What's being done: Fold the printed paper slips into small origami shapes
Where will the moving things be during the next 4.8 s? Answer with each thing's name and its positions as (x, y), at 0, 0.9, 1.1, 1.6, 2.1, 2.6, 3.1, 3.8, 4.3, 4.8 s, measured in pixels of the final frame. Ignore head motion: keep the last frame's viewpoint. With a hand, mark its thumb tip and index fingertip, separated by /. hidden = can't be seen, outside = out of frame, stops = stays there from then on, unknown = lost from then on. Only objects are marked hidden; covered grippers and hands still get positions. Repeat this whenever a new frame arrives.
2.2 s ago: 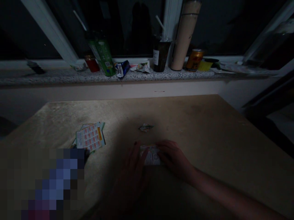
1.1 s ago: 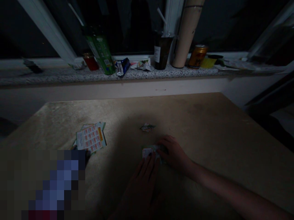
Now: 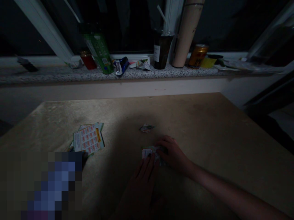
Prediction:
left hand: (162, 196)/(159, 162) (161, 197)/(162, 163) (163, 196)/(161, 162) (164, 199)/(161, 162) (166, 195)/(161, 161) (160, 201)/(156, 169) (158, 193)/(158, 168) (152, 187)/(153, 168) (155, 189)/(152, 166) (147, 184)/(153, 168)
right hand: (159, 150)/(154, 147) (158, 150)/(155, 147) (159, 150)/(155, 146) (159, 151)/(154, 147) (167, 197)/(161, 167) (168, 194)/(160, 167) (166, 185)/(157, 165) (160, 198)/(154, 165) (159, 200)/(153, 166) (167, 185)/(158, 164)

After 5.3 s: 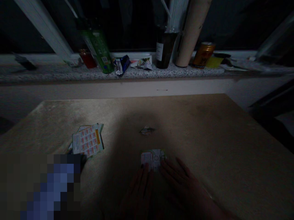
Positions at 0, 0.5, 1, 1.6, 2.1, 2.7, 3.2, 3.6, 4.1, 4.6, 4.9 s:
green and white printed paper slip: (153, 159) (153, 160) (154, 162) (157, 164) (157, 164) (154, 167) (154, 167) (155, 165) (153, 164) (153, 160) (152, 159)
left hand: (162, 205)/(154, 174) (163, 209)/(153, 173) (158, 199)/(151, 170) (153, 181)/(149, 159) (152, 174)/(153, 156) (149, 174)/(150, 156) (155, 182)/(153, 158) (153, 178)/(154, 159) (154, 180)/(154, 160) (152, 195)/(151, 163) (151, 195)/(151, 164)
right hand: (168, 191)/(159, 171) (171, 182)/(162, 171) (171, 186)/(162, 176) (170, 204)/(157, 189) (167, 212)/(151, 197) (164, 193)/(153, 167) (163, 183)/(153, 166) (163, 183)/(152, 166) (162, 181)/(155, 175) (160, 168)/(156, 166) (155, 154)/(158, 156)

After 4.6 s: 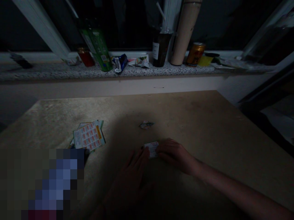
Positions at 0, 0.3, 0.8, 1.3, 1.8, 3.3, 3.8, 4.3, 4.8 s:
left hand: (152, 181)/(151, 152) (152, 180)/(151, 153) (153, 179)/(154, 154) (151, 178)/(152, 153) (150, 174)/(152, 153) (159, 177)/(157, 152) (158, 176)/(156, 151) (158, 174)/(155, 149) (159, 177)/(157, 150)
right hand: (159, 155)/(155, 154) (154, 145)/(157, 147) (153, 144)/(155, 144) (153, 144)/(155, 144) (154, 143)/(154, 142) stops

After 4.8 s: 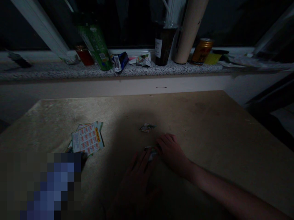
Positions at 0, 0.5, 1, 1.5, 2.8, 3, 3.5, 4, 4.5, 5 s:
left hand: (161, 186)/(158, 156) (161, 186)/(158, 157) (163, 185)/(158, 156) (161, 187)/(160, 157) (157, 183)/(159, 157) (155, 185)/(154, 158) (158, 191)/(154, 162) (155, 186)/(152, 159) stops
right hand: (156, 146)/(156, 144) (159, 161)/(154, 152) (163, 177)/(158, 159) (169, 171)/(163, 159) (164, 173)/(157, 158) stops

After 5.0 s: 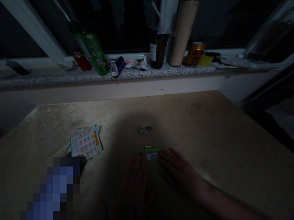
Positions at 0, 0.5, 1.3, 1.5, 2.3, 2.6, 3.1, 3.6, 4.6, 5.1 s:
green and white printed paper slip: (153, 153) (152, 152) (152, 153) (153, 152) (152, 152) (151, 153) (150, 152) (155, 155) (160, 161) (158, 160)
left hand: (155, 185)/(149, 160) (153, 187)/(149, 161) (157, 190)/(152, 162) (156, 188)/(153, 161) (153, 185)/(151, 160) (152, 179)/(153, 159) (151, 182)/(151, 160) (156, 190)/(162, 170) (154, 196)/(166, 183) (150, 187)/(158, 171)
right hand: (163, 172)/(156, 160) (162, 173)/(155, 161) (163, 172)/(157, 160) (162, 169)/(157, 161) (164, 165)/(160, 159) (164, 167)/(158, 160) (165, 168)/(155, 155) (166, 169)/(160, 152) (166, 174)/(159, 168) (166, 173)/(157, 166)

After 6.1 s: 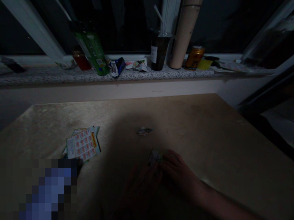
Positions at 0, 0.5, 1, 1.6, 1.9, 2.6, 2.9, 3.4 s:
green and white printed paper slip: (156, 159) (151, 161) (150, 161) (149, 162) (147, 160) (145, 158) stops
left hand: (156, 194)/(161, 174) (152, 191)/(149, 163) (154, 196)/(150, 165) (153, 197)/(151, 166) (153, 198)/(152, 166) (153, 199)/(150, 166) (155, 199)/(151, 165) (155, 195)/(152, 163)
right hand: (162, 175)/(153, 165) (161, 175)/(154, 166) (162, 172)/(157, 165) (162, 172)/(155, 166) (157, 168)/(154, 164) (150, 155)/(153, 155) (150, 154)/(153, 154) (154, 153)/(153, 154)

